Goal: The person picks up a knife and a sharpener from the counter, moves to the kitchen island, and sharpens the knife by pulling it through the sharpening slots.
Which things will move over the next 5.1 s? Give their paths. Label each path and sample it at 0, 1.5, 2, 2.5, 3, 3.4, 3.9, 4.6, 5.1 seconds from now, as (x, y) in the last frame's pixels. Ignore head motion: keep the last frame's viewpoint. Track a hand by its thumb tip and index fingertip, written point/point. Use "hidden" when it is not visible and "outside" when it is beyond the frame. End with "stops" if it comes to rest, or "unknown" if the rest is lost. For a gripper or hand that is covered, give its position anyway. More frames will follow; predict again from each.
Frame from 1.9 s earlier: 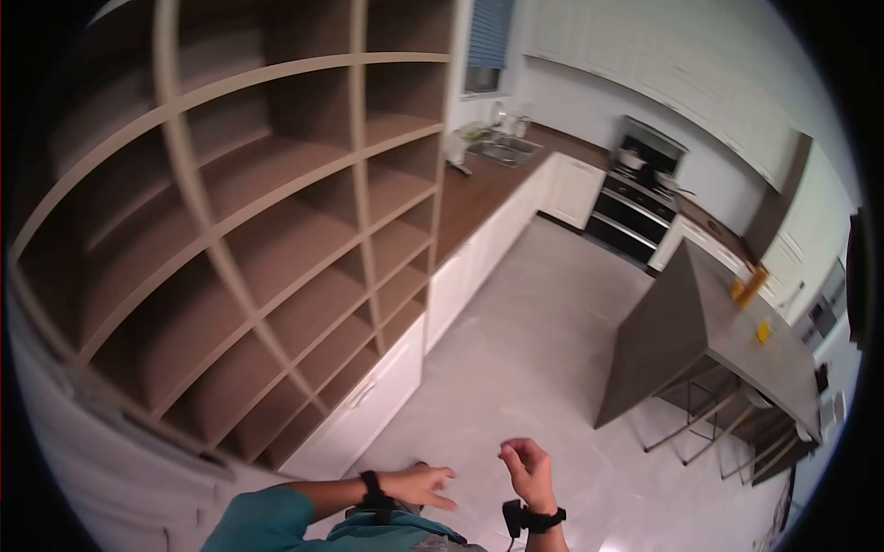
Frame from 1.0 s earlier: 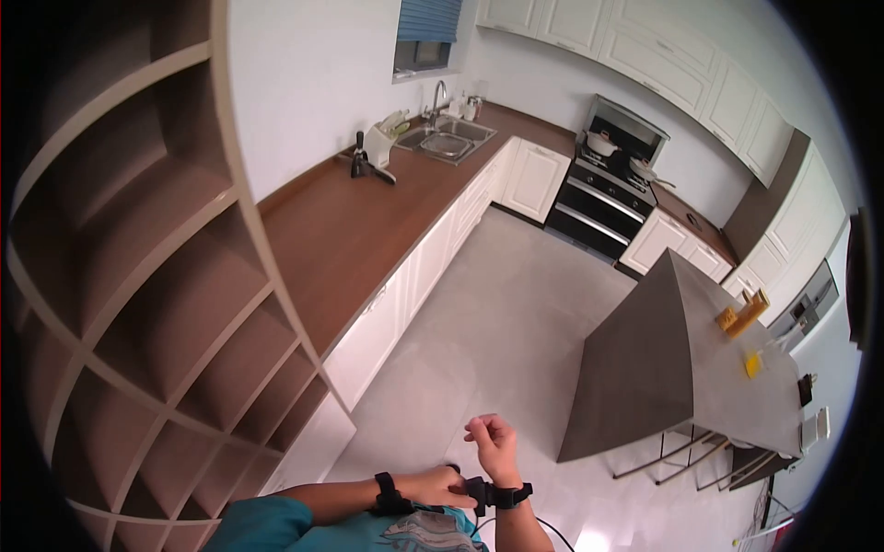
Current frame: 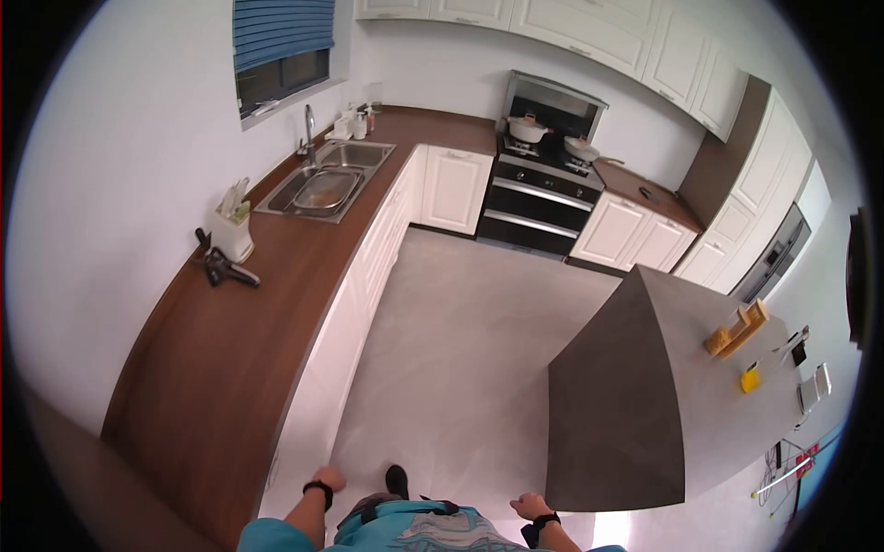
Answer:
left hand: (342, 478)/(336, 479) (407, 342)/(396, 343) (465, 229)/(461, 232) (454, 266)/(446, 269) (528, 230)/(522, 231) (549, 238)/(545, 237) (589, 226)/(586, 226) (625, 251)/(622, 250) (641, 270)/(637, 269)
right hand: (511, 502)/(517, 505) (551, 357)/(555, 358) (558, 279)/(558, 282) (561, 318)/(565, 324) (614, 232)/(614, 235) (665, 243)/(671, 247) (685, 253)/(692, 262) (760, 293)/(772, 296) (759, 310)/(772, 317)

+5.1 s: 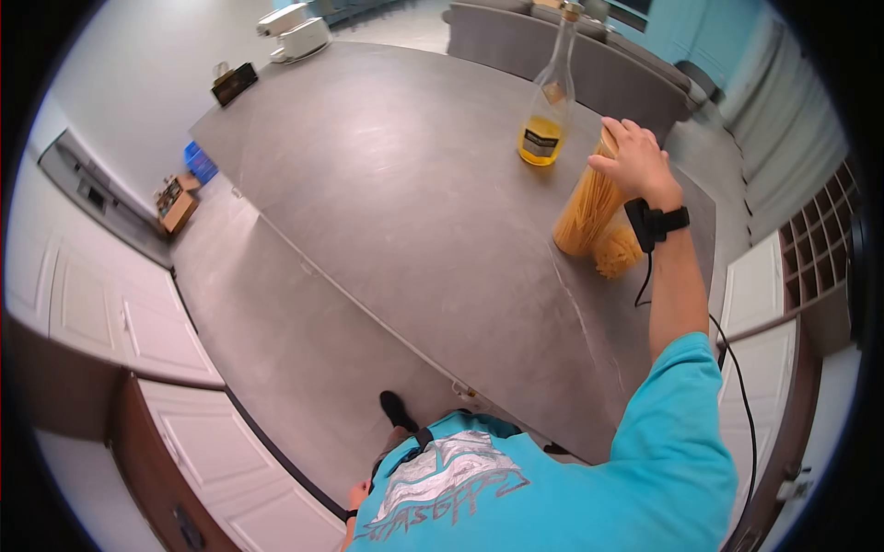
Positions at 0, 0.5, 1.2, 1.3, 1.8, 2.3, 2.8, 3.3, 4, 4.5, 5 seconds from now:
left hand: (370, 481)/(368, 484) (303, 412)/(301, 418) (309, 386)/(304, 385) (313, 375)/(308, 373) (402, 397)/(397, 391) (492, 452)/(488, 440) (581, 535)/(585, 526) (634, 438)/(631, 429) (701, 430)/(696, 424) (718, 397)/(712, 391) (788, 422)/(785, 419)
right hand: (597, 162)/(609, 119) (604, 158)/(619, 123) (640, 332)/(672, 322) (637, 402)/(655, 394) (551, 549)/outside outside outside outside (726, 507)/(721, 511) (744, 489)/(737, 493) (782, 469)/(777, 471)

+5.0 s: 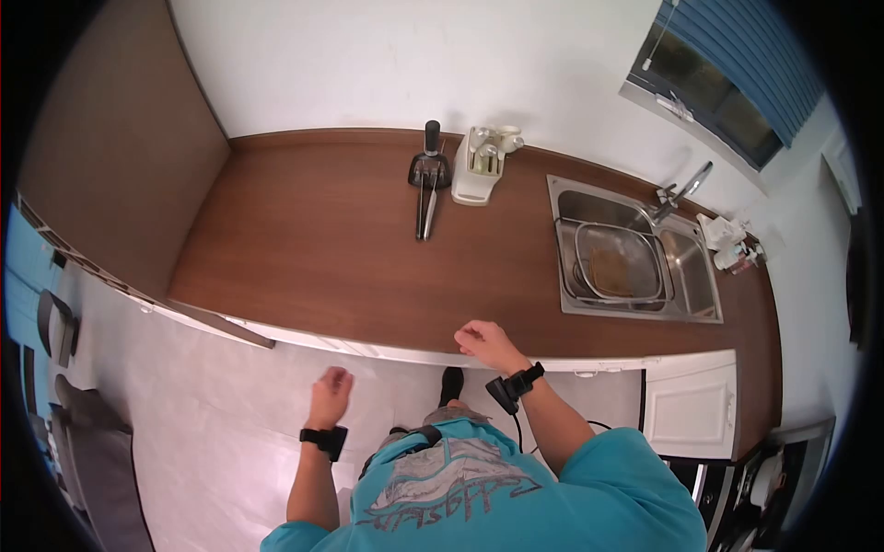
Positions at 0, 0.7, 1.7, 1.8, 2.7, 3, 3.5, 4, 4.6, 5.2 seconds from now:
silver-handled chef's knife: (432, 203) (432, 203) (445, 222) (450, 232) (591, 330) (629, 336) (678, 312) (655, 312) (657, 314) (678, 287)
black-handled chef's knife: (420, 203) (420, 203) (420, 196) (417, 192) (469, 283) (552, 317) (614, 300) (618, 272) (641, 275) (623, 255)
left hand: (351, 376)/(345, 373) (393, 252)/(390, 259) (426, 206)/(416, 213) (423, 201)/(418, 209) (443, 317)/(433, 319) (534, 350)/(524, 355) (604, 327)/(595, 330) (610, 301)/(601, 305) (630, 301)/(619, 309) (613, 282)/(604, 286)
right hand: (457, 334)/(459, 338) (432, 211)/(441, 217) (442, 255)/(449, 259) (447, 265)/(452, 274) (586, 357)/(574, 365) (627, 366)/(620, 371) (660, 345)/(661, 348) (646, 334)/(645, 345) (647, 341)/(644, 348) (663, 308)/(661, 320)

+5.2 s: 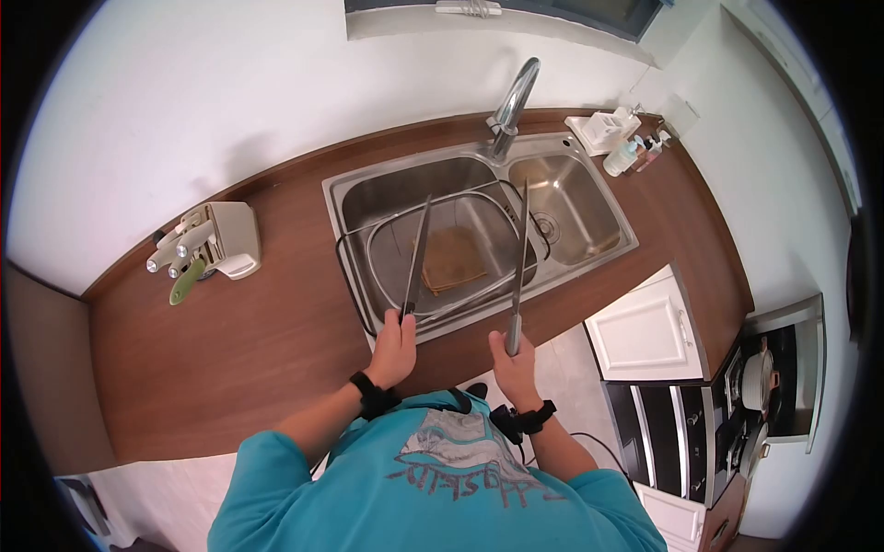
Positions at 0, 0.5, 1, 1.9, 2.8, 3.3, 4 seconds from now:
silver-handled chef's knife: (518, 283) (507, 273) (491, 258) (444, 280) (483, 251) (494, 283) (479, 265)
black-handled chef's knife: (416, 269) (398, 268) (393, 256) (416, 262) (461, 261) (419, 234) (438, 252)
left hand: (409, 317)/(407, 320) (394, 310)/(396, 317) (395, 306)/(401, 320) (384, 303)/(403, 328) (419, 325)/(409, 315) (386, 293)/(373, 283) (405, 304)/(390, 294)
right hand: (494, 330)/(501, 342) (484, 326)/(488, 331) (473, 322)/(478, 327) (485, 342)/(507, 326) (519, 303)/(499, 325) (541, 327)/(515, 357) (505, 327)/(525, 319)

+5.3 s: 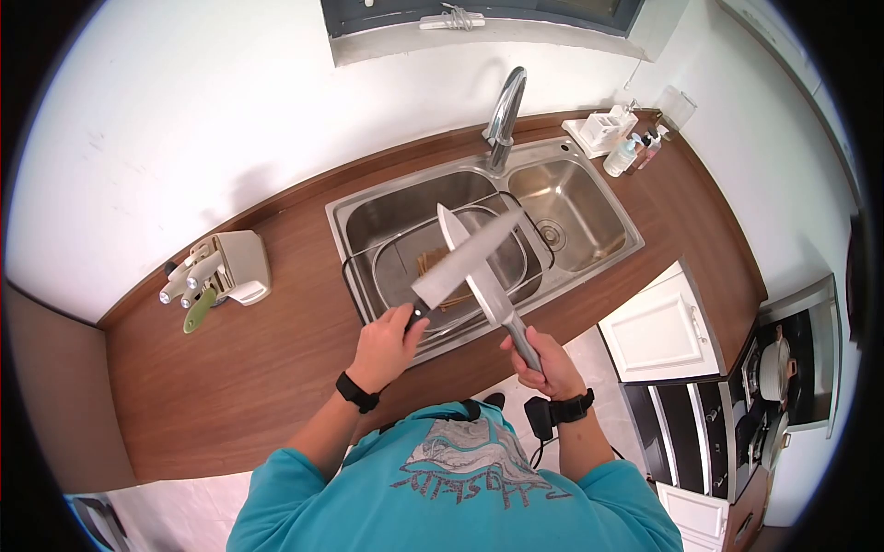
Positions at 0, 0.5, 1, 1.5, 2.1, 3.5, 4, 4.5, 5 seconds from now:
silver-handled chef's knife: (486, 286) (553, 266) (495, 286) (526, 255) (531, 271) (330, 357) (344, 353) (344, 350) (334, 351)
black-handled chef's knife: (456, 268) (397, 283) (429, 268) (425, 271) (400, 314) (326, 350) (343, 348) (356, 349) (346, 337)
white-handled cleaver: (174, 287) (174, 287) (174, 287) (174, 287) (174, 287) (174, 287) (174, 287) (174, 291) (142, 305)
left hand: (425, 323)/(413, 312) (390, 307)/(401, 330) (420, 324)/(423, 340) (413, 317)/(417, 341) (409, 331)/(422, 347) (314, 399)/(335, 406) (182, 346)/(183, 344) (169, 302)/(158, 281) (137, 317)/(128, 304)
right hand: (534, 325)/(507, 348) (545, 331)/(532, 329) (503, 332)/(500, 339) (532, 310)/(526, 312) (533, 316)/(538, 321) (320, 417)/(318, 403) (348, 402)/(360, 393) (359, 399)/(370, 382) (358, 401)/(370, 386)

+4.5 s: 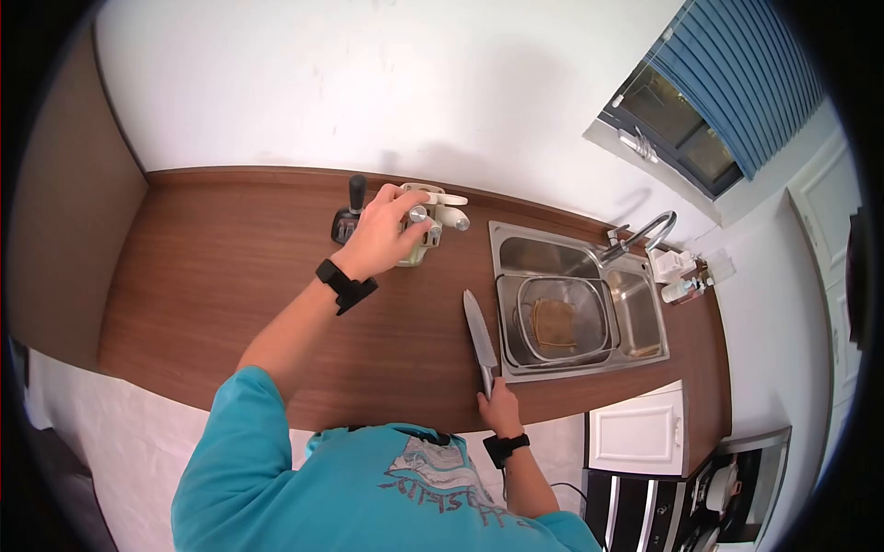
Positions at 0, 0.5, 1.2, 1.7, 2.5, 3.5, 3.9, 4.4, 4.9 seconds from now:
white-handled cleaver: (416, 214) (418, 205) (320, 255) (393, 233) (453, 234) (457, 224) (442, 218) (468, 214) (468, 214)
left hand: (424, 222)/(425, 195) (430, 216)/(430, 195) (196, 254)/(182, 211) (340, 235)/(339, 199) (428, 217)/(428, 187) (444, 204)/(443, 181) (433, 224)/(431, 209) (447, 232)/(433, 222) (432, 227)/(418, 212)

